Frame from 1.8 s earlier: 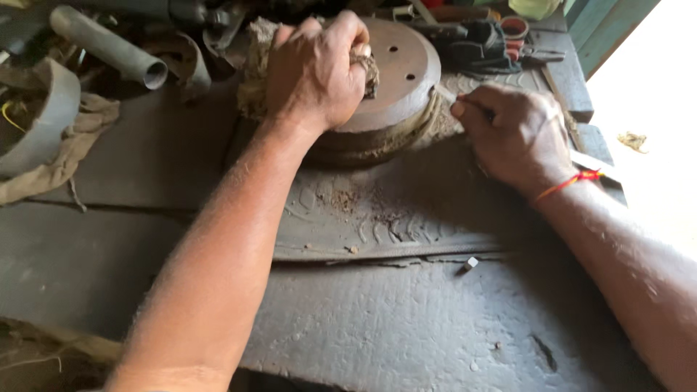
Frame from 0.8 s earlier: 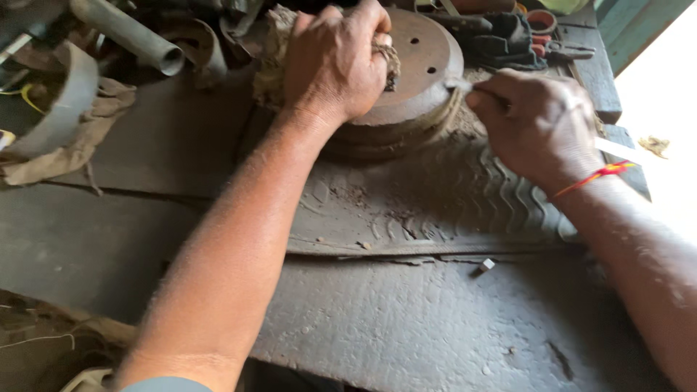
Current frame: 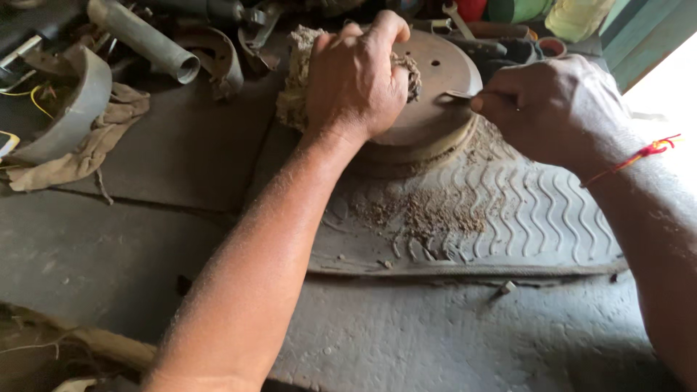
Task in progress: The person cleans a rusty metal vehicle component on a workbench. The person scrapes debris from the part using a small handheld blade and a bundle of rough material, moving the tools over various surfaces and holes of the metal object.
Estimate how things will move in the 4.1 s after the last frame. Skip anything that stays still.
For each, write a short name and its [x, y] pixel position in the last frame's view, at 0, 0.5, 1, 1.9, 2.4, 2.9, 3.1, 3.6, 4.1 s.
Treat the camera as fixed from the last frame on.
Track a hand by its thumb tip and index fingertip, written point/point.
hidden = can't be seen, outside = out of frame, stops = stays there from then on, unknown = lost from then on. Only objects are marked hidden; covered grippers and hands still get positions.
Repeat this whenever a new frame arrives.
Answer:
thin metal scraping blade: [462, 98] [448, 109] [454, 109] [456, 111] [451, 114] [454, 104] [458, 99] stops
right hand: [470, 101]/[485, 97] [460, 110]/[475, 108] [468, 114]/[478, 105] [478, 114]/[483, 104] [466, 117]/[469, 107] [471, 104]/[476, 100] [475, 99]/[474, 93] [481, 94]/[483, 90] [479, 91]/[482, 87]

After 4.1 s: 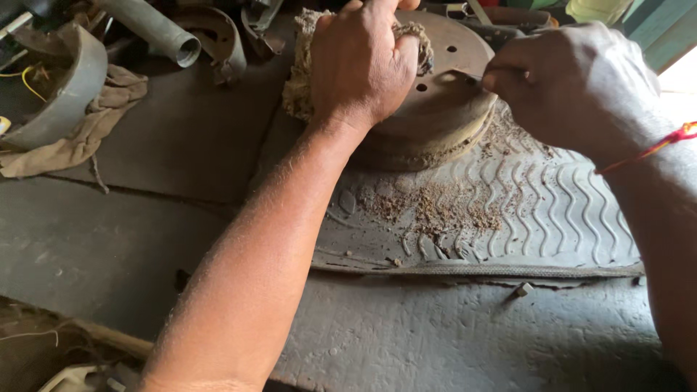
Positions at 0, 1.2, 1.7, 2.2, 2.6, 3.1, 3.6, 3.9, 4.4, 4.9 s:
thin metal scraping blade: [470, 78] [444, 88] [459, 80] [441, 80] [446, 77] [471, 92] [458, 88] [469, 82] [457, 76] [453, 76]
left hand: [401, 31]/outside [398, 29]/[387, 23] [398, 28]/[391, 17] [400, 26]/[392, 9] [395, 28]/[387, 18] [397, 34]/outside [395, 26]/outside [402, 28]/[392, 19] [397, 29]/[387, 19] [401, 31]/[386, 39]
right hand: [494, 75]/[496, 70] [473, 92]/[477, 92] [479, 76]/[480, 78] [458, 79]/[459, 76] [468, 72]/[470, 73] [494, 88]/[499, 86] [487, 91]/[493, 87] [483, 74]/[483, 66] [482, 79]/[489, 72] [473, 80]/[479, 75]

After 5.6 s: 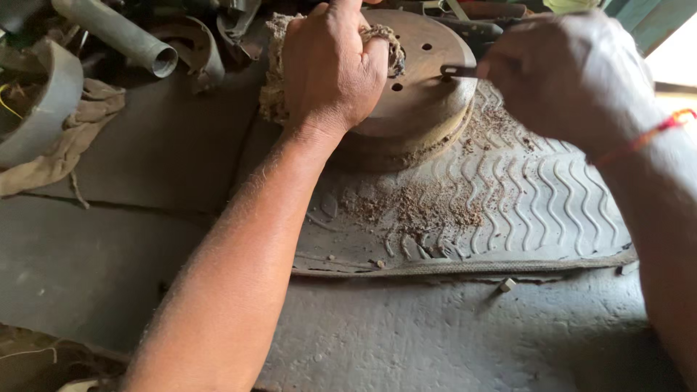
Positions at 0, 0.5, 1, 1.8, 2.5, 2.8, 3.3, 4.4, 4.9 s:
thin metal scraping blade: [464, 72] [478, 73] [468, 109] [471, 103] [478, 100] [472, 98] [472, 90] [459, 102] [457, 100]
left hand: [367, 33]/[363, 4] [374, 34]/outside [375, 44]/[388, 11] [374, 46]/[384, 19] [370, 45]/[382, 16] [370, 46]/[381, 12] [370, 43]/[384, 12] [376, 45]/[388, 14] [376, 42]/[385, 13]
right hand: [488, 66]/[496, 65] [504, 74]/[502, 57] [480, 122]/[484, 104] [484, 113]/[486, 103] [493, 112]/[494, 108] [490, 109]/[491, 105] [486, 101]/[485, 97] [468, 111]/[469, 106] [475, 112]/[474, 109]

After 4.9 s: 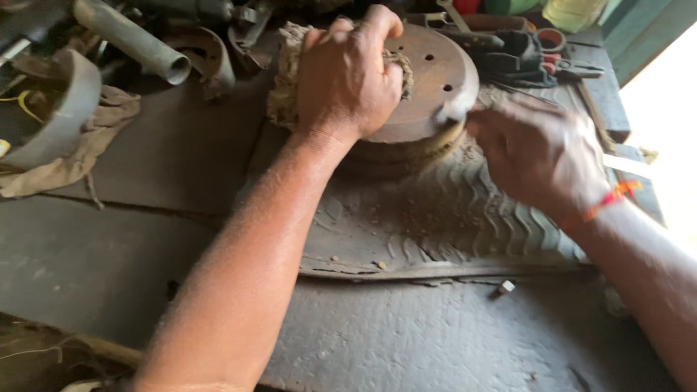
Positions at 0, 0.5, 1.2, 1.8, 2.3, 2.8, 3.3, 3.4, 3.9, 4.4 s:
rusty brake drum: [400, 98] [402, 99] [404, 101] [398, 99] [383, 101] [426, 132] [420, 107] [421, 109] [428, 106] [420, 107]
bundle of rough rag: [288, 77] [288, 77] [291, 79] [285, 77] [287, 82] [309, 93] [310, 68] [309, 68] [316, 67] [311, 70]
thin metal scraping blade: [458, 113] [458, 113] [466, 100] [509, 78] [490, 74] [515, 53] [546, 54] [542, 56] [473, 159] [490, 126]
left hand: [383, 57]/[393, 30] [386, 59]/[394, 28] [385, 58]/[396, 34] [375, 59]/[387, 31] [411, 76]/[399, 46] [417, 107]/[421, 82] [412, 74]/[417, 51] [416, 73]/[421, 52] [426, 69]/[430, 50] [414, 70]/[418, 51]
right hand: [476, 126]/[474, 123] [476, 117]/[488, 121] [484, 83]/[505, 84] [515, 82]/[521, 78] [495, 80]/[510, 81] [524, 62]/[538, 71] [556, 65]/[559, 59] [560, 77]/[566, 60] [481, 172]/[494, 170] [497, 129]/[515, 147]

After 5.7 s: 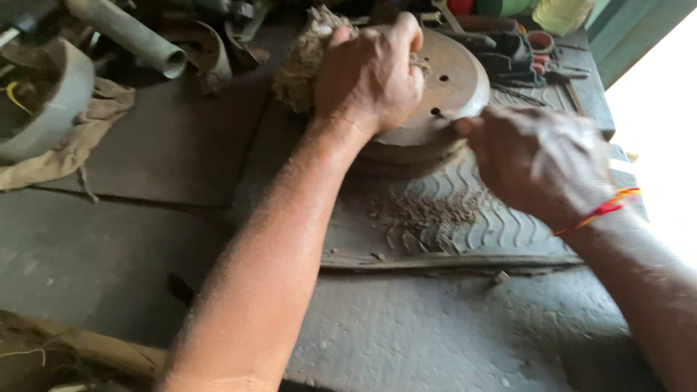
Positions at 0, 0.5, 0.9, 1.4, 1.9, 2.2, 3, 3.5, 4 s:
thin metal scraping blade: [450, 119] [451, 117] [475, 114] [479, 116] [479, 114] [480, 121] [486, 114] [481, 112] [460, 102]
right hand: [459, 121]/[490, 143] [461, 123]/[496, 142] [494, 121]/[515, 144] [501, 127]/[509, 147] [492, 125]/[510, 140] [489, 129]/[502, 131] [496, 115]/[513, 131] [489, 116]/[511, 133] [480, 100]/[505, 114]

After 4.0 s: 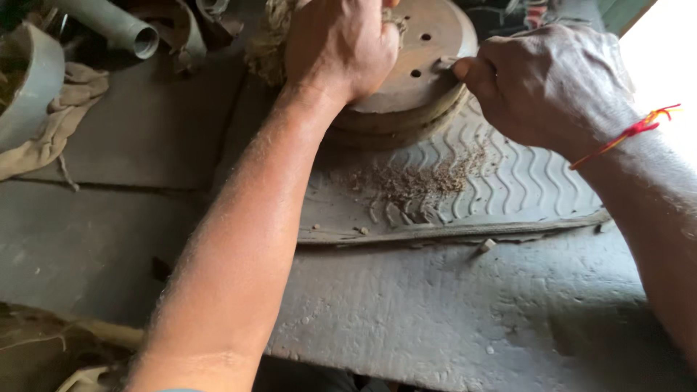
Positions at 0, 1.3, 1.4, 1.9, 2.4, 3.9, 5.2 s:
bundle of rough rag: hidden [286, 33] [283, 34] [283, 33] [285, 34] [275, 38] [276, 43]
thin metal scraping blade: [450, 63] [452, 76] [467, 52] [457, 52] [445, 64] [481, 47] [453, 49]
right hand: [470, 58]/[500, 73] [474, 71]/[500, 64] [477, 57]/[494, 48] [470, 58]/[497, 47] [460, 66]/[491, 57] [505, 61]/[491, 37] [466, 46]/[467, 51]

